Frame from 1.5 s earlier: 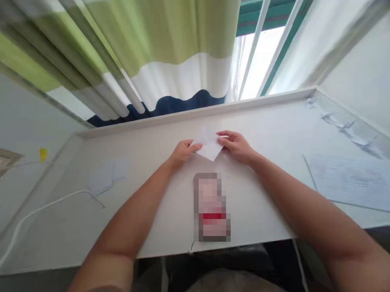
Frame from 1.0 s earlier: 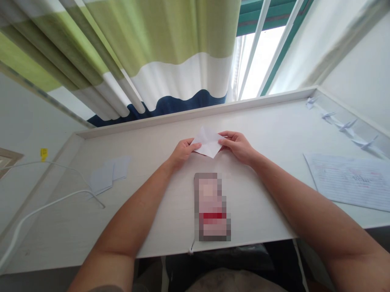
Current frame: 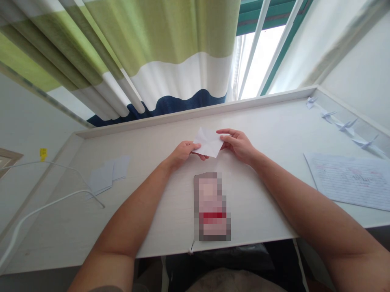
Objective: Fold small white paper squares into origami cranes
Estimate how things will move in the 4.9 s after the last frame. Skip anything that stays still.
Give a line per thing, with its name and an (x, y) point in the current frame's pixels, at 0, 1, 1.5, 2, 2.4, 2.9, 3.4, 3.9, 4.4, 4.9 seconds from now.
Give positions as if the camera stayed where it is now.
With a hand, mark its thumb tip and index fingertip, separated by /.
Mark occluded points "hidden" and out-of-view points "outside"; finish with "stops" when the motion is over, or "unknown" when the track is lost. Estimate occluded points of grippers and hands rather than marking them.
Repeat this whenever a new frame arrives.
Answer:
small white creased paper square: (208, 144) (208, 140) (208, 133) (207, 139) stops
left hand: (203, 146)/(204, 157) (207, 145)/(208, 149) (202, 140)/(205, 136) (197, 138)/(197, 127) (203, 143)/(200, 135) (203, 145)/(200, 134) (202, 141)/(197, 131) (203, 145)/(199, 132) (199, 141)/(196, 134) (201, 142)/(198, 130)
right hand: (218, 137)/(216, 134) (216, 140)/(214, 141) (223, 129)/(215, 133) (217, 139)/(217, 135) stops

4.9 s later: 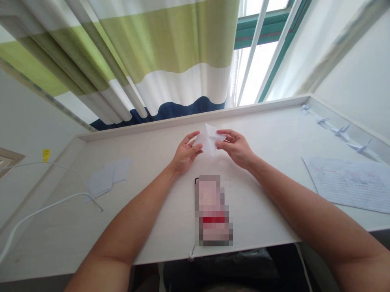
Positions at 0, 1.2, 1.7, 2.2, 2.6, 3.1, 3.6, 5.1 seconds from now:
left hand: (202, 144)/(199, 133) (204, 144)/(199, 137) (210, 150)/(202, 136) (207, 147)/(201, 135) (208, 148)/(202, 137) (208, 147)/(202, 138) (205, 143)/(200, 142) (204, 143)/(202, 139)
right hand: (215, 143)/(216, 134) (216, 140)/(216, 136) (216, 141)/(215, 134) (212, 145)/(210, 140) (209, 150)/(208, 143) (209, 148)/(207, 147) (209, 148)/(206, 145) (212, 150)/(204, 145)

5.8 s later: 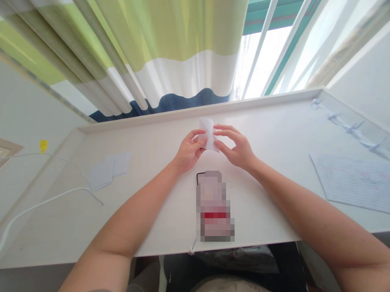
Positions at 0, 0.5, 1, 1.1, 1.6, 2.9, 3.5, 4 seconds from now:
small white creased paper square: (208, 135) (212, 138) (214, 132) (214, 132) (212, 139) (212, 143) stops
left hand: (209, 138)/(204, 134) (209, 139)/(204, 136) (211, 140)/(204, 132) (211, 140)/(205, 132) (212, 141)/(209, 135) (212, 140)/(209, 139) (211, 143)/(210, 144) (214, 144)/(209, 142)
right hand: (216, 141)/(212, 136) (218, 138)/(215, 126) (221, 134)/(220, 126) (221, 135)/(219, 126) (217, 138)/(212, 133) (211, 141)/(215, 146) (214, 140)/(215, 143) (211, 144)/(215, 142)

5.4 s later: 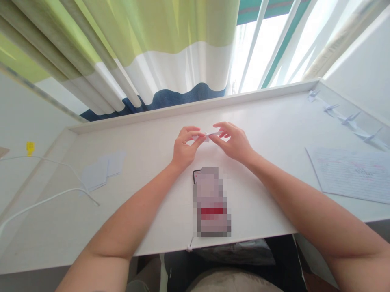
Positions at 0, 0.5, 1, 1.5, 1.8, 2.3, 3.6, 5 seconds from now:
small white creased paper square: (208, 136) (208, 136) (207, 137) (206, 137) (207, 140) (208, 140) (210, 150) (209, 137)
right hand: (209, 137)/(210, 129) (209, 136)/(208, 131) (208, 138)/(207, 138) (206, 139)/(207, 138) (207, 138)/(208, 138) (207, 139)/(208, 140) (213, 135)/(213, 135) (210, 139)/(211, 133)

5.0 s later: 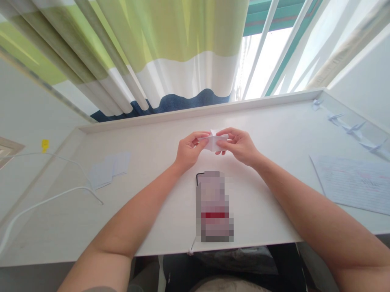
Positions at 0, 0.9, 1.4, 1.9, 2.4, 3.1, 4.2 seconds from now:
left hand: (210, 140)/(209, 138) (215, 147)/(213, 145) (212, 144)/(211, 144) (212, 143)/(212, 144) (210, 142)/(208, 142) (216, 143)/(211, 146) (214, 143)/(204, 144)
right hand: (215, 143)/(215, 138) (211, 143)/(216, 141) (211, 141)/(213, 141) (212, 142)/(213, 145) (211, 144)/(214, 141) (213, 143)/(217, 147) (215, 141)/(219, 134)

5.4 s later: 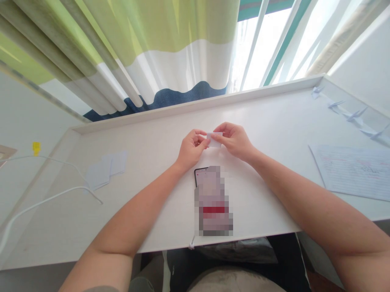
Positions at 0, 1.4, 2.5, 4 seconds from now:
left hand: (214, 139)/(207, 136) (217, 141)/(212, 150) (216, 140)/(211, 140) (220, 144)/(217, 146)
right hand: (209, 135)/(215, 135) (215, 126)/(215, 138) (210, 134)/(214, 135) (212, 131)/(216, 139)

